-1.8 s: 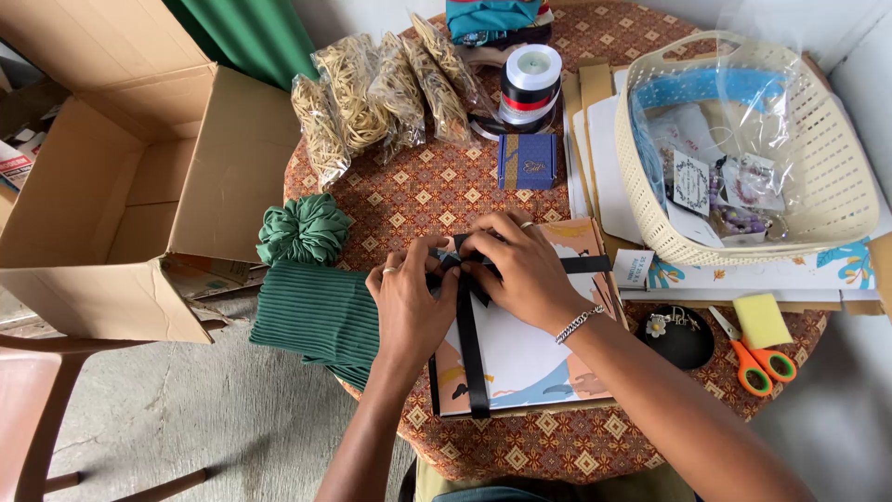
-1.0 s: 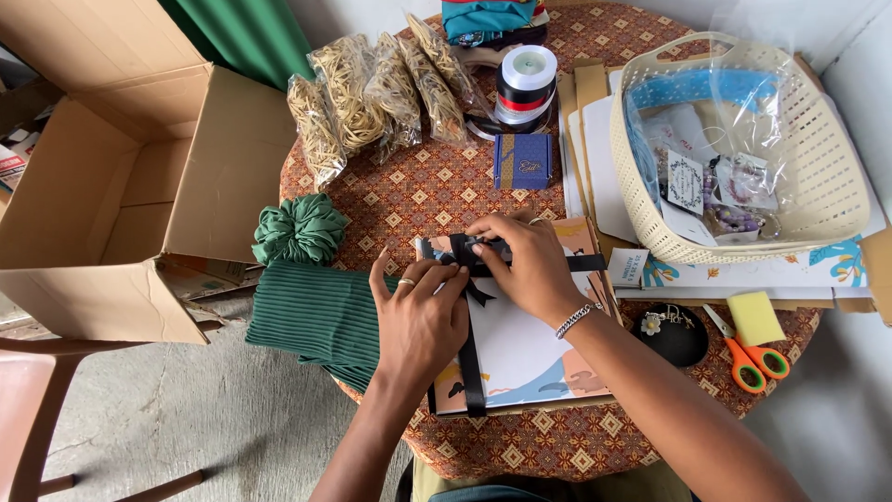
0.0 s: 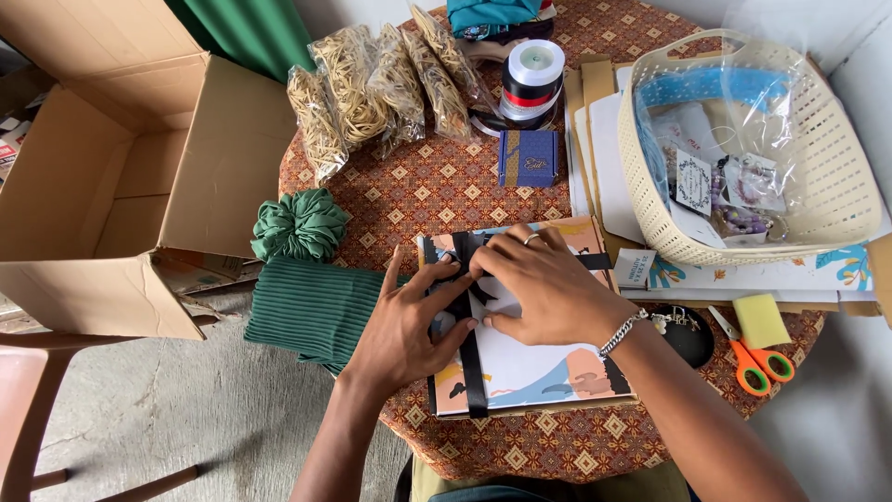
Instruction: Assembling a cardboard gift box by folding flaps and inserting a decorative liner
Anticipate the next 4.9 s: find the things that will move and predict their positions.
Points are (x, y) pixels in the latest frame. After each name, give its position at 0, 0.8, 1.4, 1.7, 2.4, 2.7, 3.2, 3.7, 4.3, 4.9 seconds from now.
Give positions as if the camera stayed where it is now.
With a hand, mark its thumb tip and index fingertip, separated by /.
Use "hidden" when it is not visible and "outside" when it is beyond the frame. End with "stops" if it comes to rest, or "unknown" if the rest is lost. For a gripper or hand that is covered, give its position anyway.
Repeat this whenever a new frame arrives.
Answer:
left hand: (474, 323)/(475, 277) (472, 323)/(471, 272) (475, 323)/(471, 278) (471, 323)/(472, 282) (485, 360)/(475, 288) (465, 377)/(455, 296) (467, 380)/(455, 305) (484, 363)/(469, 273) (495, 358)/(470, 276) (474, 343)/(450, 277)
right hand: (491, 322)/(474, 270) (483, 297)/(483, 281) (489, 276)/(485, 287) (508, 284)/(493, 293) (509, 332)/(495, 307) (480, 357)/(468, 293) (486, 363)/(474, 297) (502, 377)/(490, 306) (529, 369)/(522, 317) (600, 356)/(596, 327)

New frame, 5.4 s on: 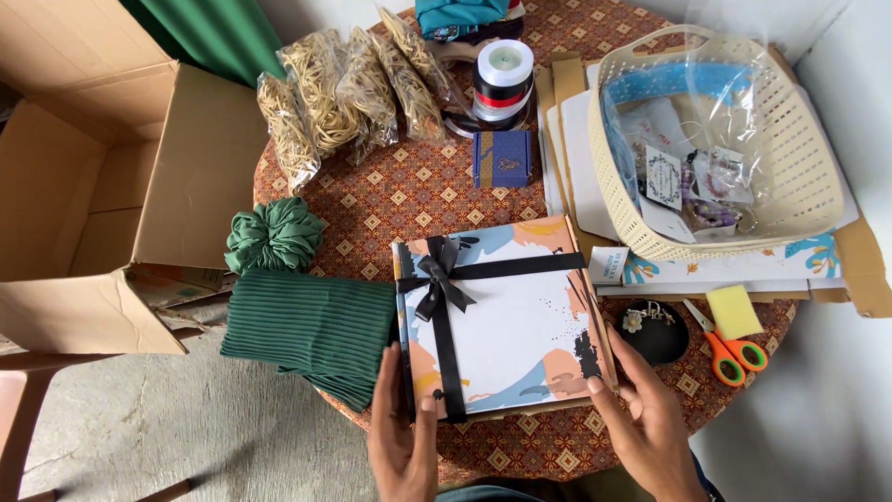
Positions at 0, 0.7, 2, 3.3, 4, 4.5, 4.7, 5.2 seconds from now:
patterned gift box with black ribbon: (499, 318) (502, 324) (543, 323) (547, 342) (550, 345) (555, 346) (555, 345) (551, 326)
left hand: (429, 400)/(388, 352) (434, 401)/(409, 363) (439, 385)/(411, 307) (429, 395)/(426, 319) (438, 411)/(418, 310) (449, 402)/(418, 322) (442, 394)/(412, 322) (327, 349)/(368, 267)
right hand: (592, 385)/(608, 327) (598, 380)/(603, 329) (622, 359)/(655, 284) (667, 357)/(675, 359) (665, 380)/(644, 320) (636, 383)/(640, 337) (631, 376)/(640, 335) (757, 310)/(643, 257)

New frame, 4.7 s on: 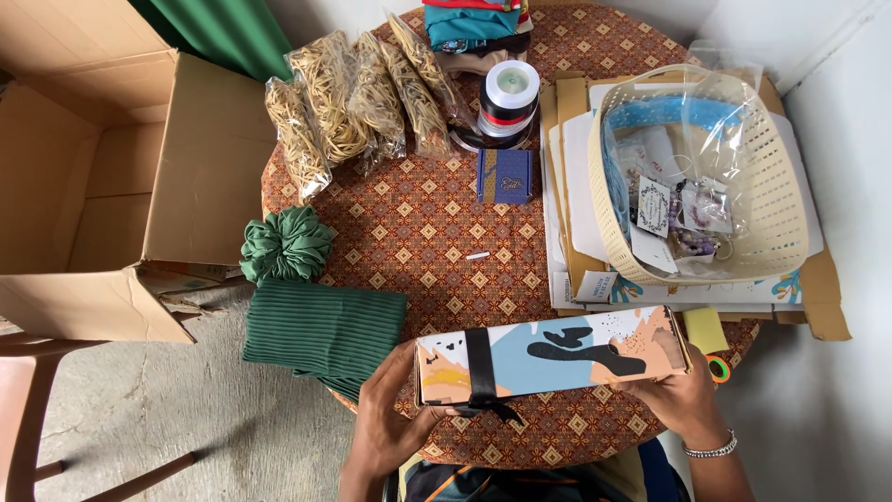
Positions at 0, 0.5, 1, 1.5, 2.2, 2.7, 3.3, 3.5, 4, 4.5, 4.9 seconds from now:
patterned gift box with black ribbon: (549, 358) (549, 352) (552, 368) (548, 354) (552, 348) (545, 336) (527, 350) (530, 351) (524, 340) stops
left hand: (453, 407)/(424, 340) (362, 382)/(387, 293) (397, 350)/(471, 340) (508, 411)/(492, 326) (472, 414)/(462, 314) (472, 396)/(441, 324) (466, 378)/(442, 316) (474, 378)/(444, 314) (459, 409)/(424, 333) (454, 417)/(417, 341) (467, 409)/(430, 339)
right hand: (614, 384)/(624, 346) (724, 347)/(631, 285) (672, 327)/(612, 310) (729, 352)/(641, 287) (676, 372)/(663, 280) (625, 355)/(634, 289) (608, 324)/(614, 280) (612, 324)/(618, 280) (613, 315)/(610, 280) (602, 313)/(599, 275) (618, 358)/(601, 296)

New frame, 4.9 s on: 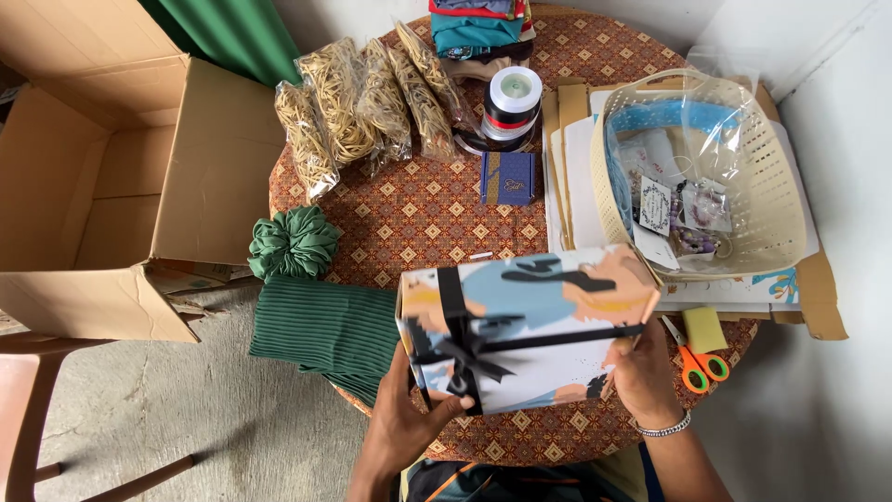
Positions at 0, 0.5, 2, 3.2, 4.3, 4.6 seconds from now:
patterned gift box with black ribbon: (525, 332) (545, 367) (559, 417) (545, 359) (541, 346) (535, 334)
left hand: (474, 400)/(437, 332) (465, 405)/(445, 339) (417, 430)/(467, 421) (383, 385)/(446, 342) (468, 407)/(438, 331) (462, 388)/(455, 346)
right hand: (622, 350)/(605, 292) (617, 386)/(634, 351) (705, 384)/(611, 397) (663, 324)/(668, 295) (656, 343)/(638, 314) (649, 332)/(627, 295)

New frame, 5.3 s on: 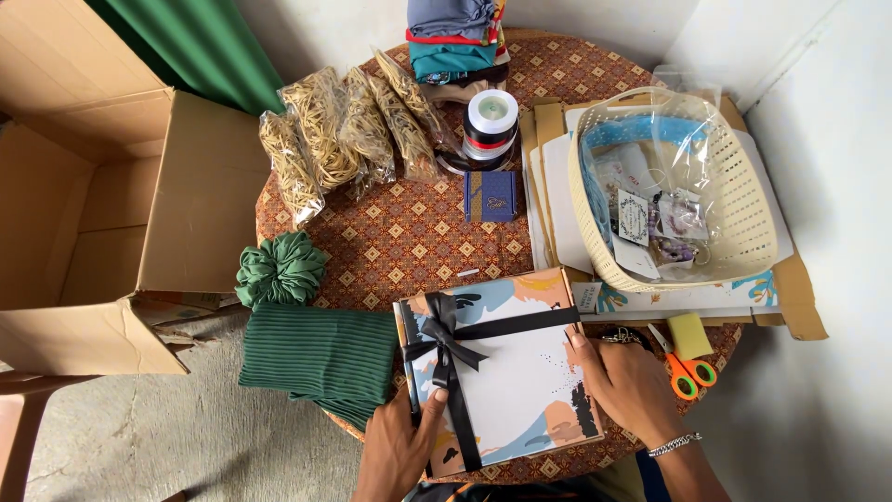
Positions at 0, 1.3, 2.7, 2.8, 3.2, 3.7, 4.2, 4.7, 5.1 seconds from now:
small blue and gold box: (489, 195) (489, 195) (480, 195) (479, 194) (475, 239) (498, 347) (502, 356) (492, 354) (492, 354)
left hand: (440, 392)/(422, 415) (469, 400)/(393, 349) (457, 406)/(395, 353) (457, 407)/(396, 353) (452, 406)/(398, 355) (452, 404)/(398, 353) stops
right hand: (574, 338)/(569, 367) (561, 319)/(573, 318) (494, 224)/(477, 175) (490, 221)/(471, 168) (479, 276)/(452, 208) (509, 384)/(469, 326) (504, 395)/(475, 337) (522, 386)/(522, 309) (569, 396)/(585, 344)

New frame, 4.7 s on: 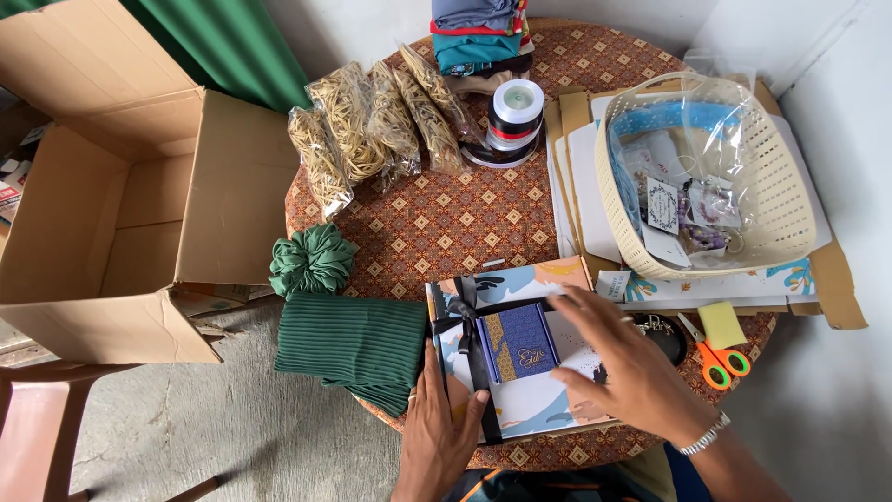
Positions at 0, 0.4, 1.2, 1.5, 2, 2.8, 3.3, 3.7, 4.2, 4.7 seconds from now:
patterned gift box with black ribbon: (524, 351) (524, 352) (535, 373) (544, 371) (598, 250) outside outside (630, 22) (623, 29) (615, 22)
left hand: (483, 391)/(427, 343) (479, 387)/(431, 340) (463, 404)/(438, 357) (464, 413)/(432, 358) (508, 308)/(478, 246) (589, 298)/(559, 259) (578, 298)/(571, 283) (585, 302)/(583, 289) (587, 316)/(591, 302) (586, 306)/(584, 292)
right hand: (554, 373)/(554, 297) (600, 384)/(615, 334) (620, 407)/(630, 341) (645, 408)/(646, 339) (720, 296)/(723, 229) outside outside (689, 17)/outside (675, 26)/(693, 15) (656, 59)/(666, 17)

